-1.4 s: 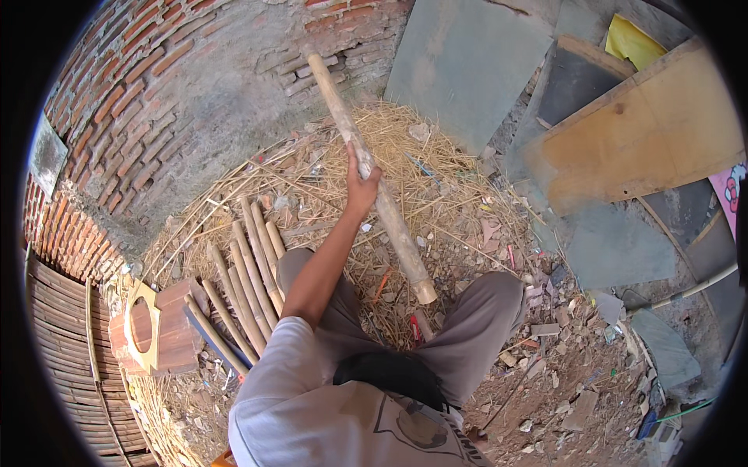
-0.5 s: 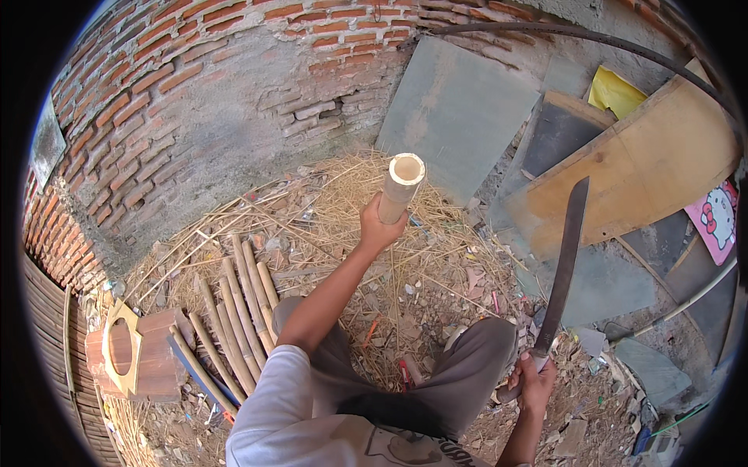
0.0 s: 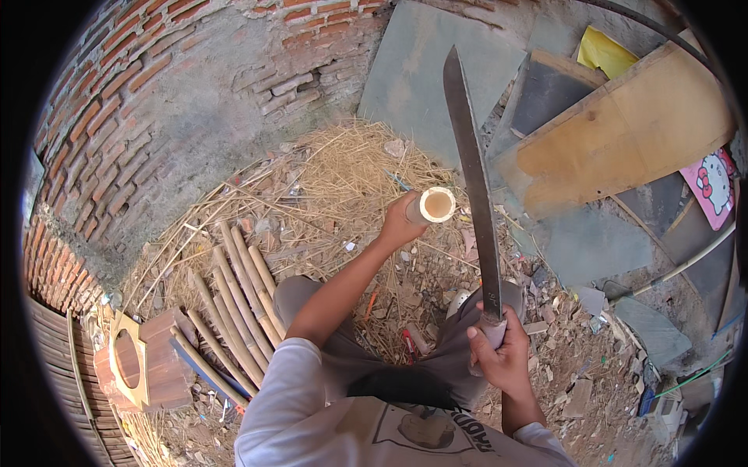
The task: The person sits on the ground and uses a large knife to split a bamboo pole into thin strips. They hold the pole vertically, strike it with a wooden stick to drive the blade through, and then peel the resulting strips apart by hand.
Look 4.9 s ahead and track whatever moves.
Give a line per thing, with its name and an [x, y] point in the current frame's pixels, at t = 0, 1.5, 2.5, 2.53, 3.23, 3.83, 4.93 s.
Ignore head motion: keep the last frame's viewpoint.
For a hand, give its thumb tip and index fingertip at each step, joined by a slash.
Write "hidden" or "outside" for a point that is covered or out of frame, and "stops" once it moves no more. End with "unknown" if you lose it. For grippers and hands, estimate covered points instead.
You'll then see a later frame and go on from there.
thick bamboo pole: [417, 211] [431, 210] [423, 213] [422, 213] [422, 211] [422, 209] [429, 197]
machete with a pale handle: [485, 233] [463, 228] [461, 224] [461, 225] [482, 205] [457, 224] [459, 208]
left hand: [432, 217]/[425, 200] [438, 217]/[432, 201] [436, 218]/[429, 204] [436, 218]/[429, 204] [434, 218]/[429, 201] [431, 221]/[422, 189] [451, 198]/[442, 182]
right hand: [469, 331]/[481, 306] [464, 314]/[482, 281] [464, 314]/[482, 278] [463, 313]/[480, 278] [465, 316]/[488, 275] [455, 313]/[477, 276] [453, 298]/[475, 263]

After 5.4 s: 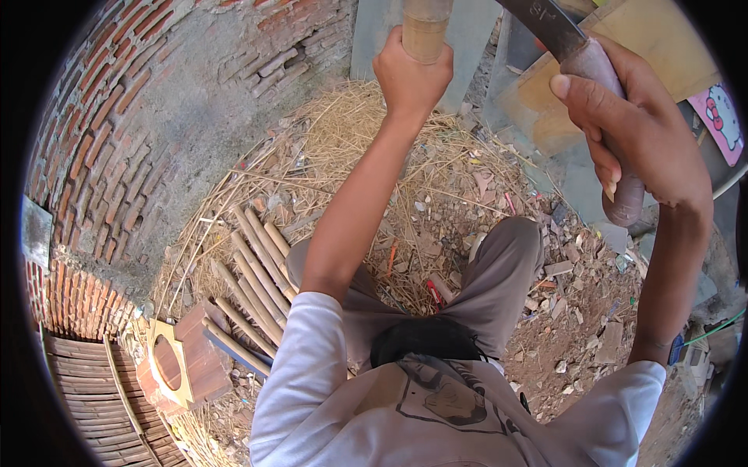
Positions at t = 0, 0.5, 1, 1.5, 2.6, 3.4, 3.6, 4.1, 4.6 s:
thick bamboo pole: [422, 49] [432, 99] [432, 111] [423, 102] [423, 102] [425, 109] stops
machete with a pale handle: [540, 16] [500, 56] [480, 63] [492, 23] [467, 49] [470, 60] [470, 58] [463, 62] [469, 59]
left hand: [441, 45]/[425, 42] [444, 94]/[431, 90] [447, 101]/[436, 98] [438, 99]/[426, 96] [438, 97]/[425, 97] [438, 106]/[426, 102] stops
right hand: [553, 80]/[542, 57] [534, 122]/[545, 121] [516, 129]/[527, 127] [529, 100]/[534, 96] [502, 107]/[499, 99] [506, 121]/[512, 131] [497, 126]/[505, 134] [488, 128]/[502, 133] [498, 125]/[518, 145]

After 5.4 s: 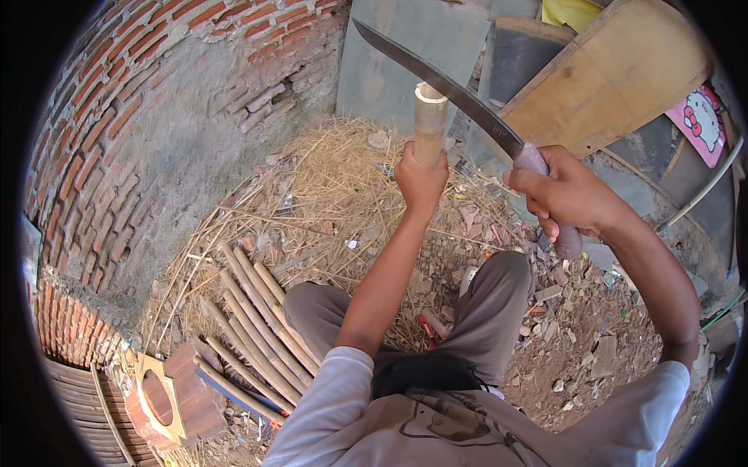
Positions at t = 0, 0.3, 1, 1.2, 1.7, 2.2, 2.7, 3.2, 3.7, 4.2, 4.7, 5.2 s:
thick bamboo pole: [427, 155] [424, 156] [422, 157] [420, 158] [420, 156] [414, 177] stops
machete with a pale handle: [479, 113] [478, 114] [470, 111] [527, 31] [459, 112] [457, 112] [470, 112] [469, 122] [435, 139] [446, 120] [464, 125] [454, 121]
right hand: [508, 179]/[527, 192] [505, 175]/[529, 193] [496, 174]/[513, 191] [529, 106]/[554, 135] [494, 180]/[508, 195] [492, 179]/[511, 194] [509, 180]/[525, 196] [499, 188]/[531, 205] [454, 215]/[477, 233] [475, 198]/[496, 210] [497, 200]/[515, 216] [486, 196]/[515, 209]

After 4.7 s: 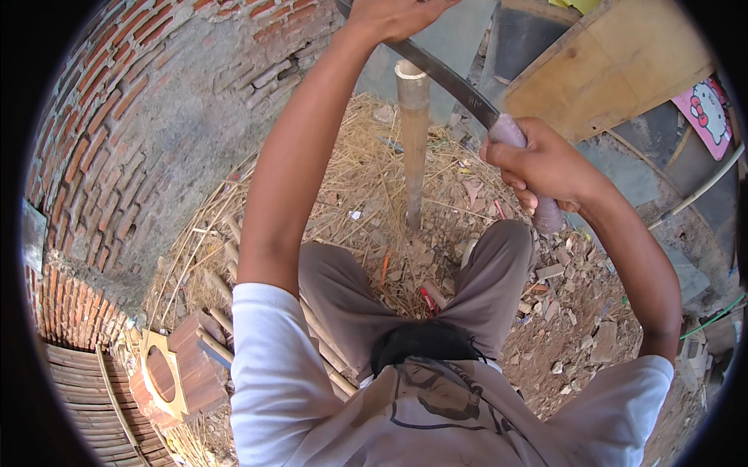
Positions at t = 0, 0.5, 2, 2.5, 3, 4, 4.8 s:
thick bamboo pole: [414, 147] [414, 147] [420, 143] [418, 140] [420, 139] [428, 147] [432, 149]
machete with a pale handle: [456, 86] [446, 82] [446, 85] [444, 91] [445, 82] [464, 70] [473, 80]
left hand: outside/[422, 16] outside/[415, 5] [382, 71]/[427, 87] [377, 68]/[423, 79] [413, 98]/[428, 102] [435, 163]/[429, 157] [436, 168]/[431, 162]
right hand: [488, 155]/[506, 171] [475, 148]/[504, 162] [461, 156]/[469, 153] [459, 162]/[466, 158] [463, 154]/[472, 158] [502, 146]/[513, 153] [504, 156]/[509, 161]

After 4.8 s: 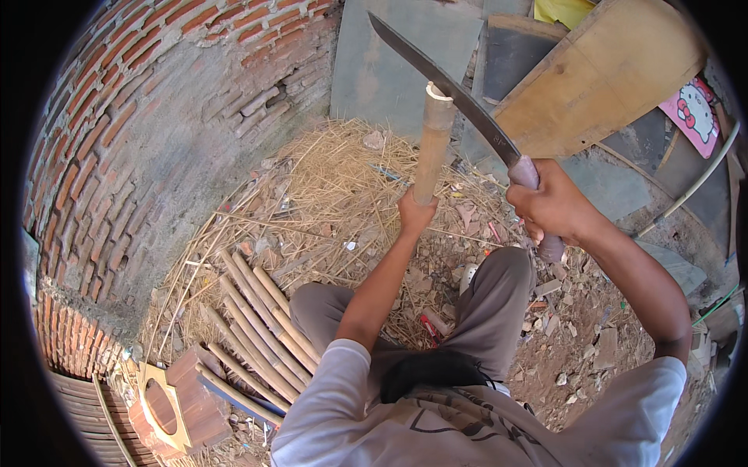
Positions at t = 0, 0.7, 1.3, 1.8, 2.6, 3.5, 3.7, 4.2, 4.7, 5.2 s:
thick bamboo pole: [427, 177] [442, 164] [442, 164] [429, 168] [390, 122] [405, 157] [406, 155] [388, 166] [377, 174] [391, 161]
machete with a pale handle: [477, 116] [483, 120] [498, 123] [447, 114] [359, 98] [380, 78] [383, 65] [334, 83] [308, 101] [317, 97]
left hand: [433, 198]/[426, 191] outside [557, 28]/outside outside [346, 184]/[312, 153] [313, 134]/[312, 128] [303, 117]/[303, 109] [246, 145]/[249, 131] [235, 177]/[231, 163] [255, 166]/[248, 155]
right hand: [509, 193]/[514, 197] [512, 192]/[519, 196] [527, 198]/[535, 202] [457, 175]/[467, 184] [370, 155]/[369, 145] [391, 162]/[397, 162] [390, 165]/[397, 164] [372, 173]/[378, 166] [360, 183]/[365, 174] [369, 177]/[374, 174]

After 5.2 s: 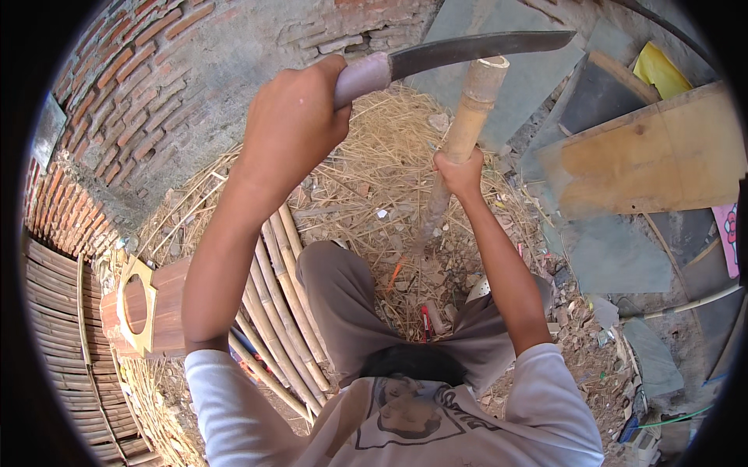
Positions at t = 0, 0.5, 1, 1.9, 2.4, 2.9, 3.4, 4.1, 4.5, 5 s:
thick bamboo pole: [460, 148] [461, 144] [469, 145] [457, 146] [466, 147] [469, 149] [472, 152] [458, 149] [468, 124] [470, 155]
machete with a pale handle: [432, 55] [441, 53] [455, 62] [454, 43] [459, 55] [471, 55] [487, 68] [448, 60] [456, 6] [478, 72]
left hand: [339, 98]/[336, 84] [390, 98]/[355, 85] [406, 111]/[376, 97] [352, 79]/[352, 56] [371, 93]/[373, 66] [374, 95]/[381, 67] [387, 111]/[389, 85] [347, 113]/[353, 78] [336, 65]/[350, 20] [372, 118]/[381, 87]
right hand: [436, 155]/[441, 154] [441, 149]/[442, 151] [443, 150]/[447, 151] [440, 149]/[446, 148] [447, 147]/[453, 146] [450, 151]/[453, 153] [453, 155]/[456, 156] [442, 153]/[448, 154] [444, 132]/[451, 131] [450, 161]/[455, 157]

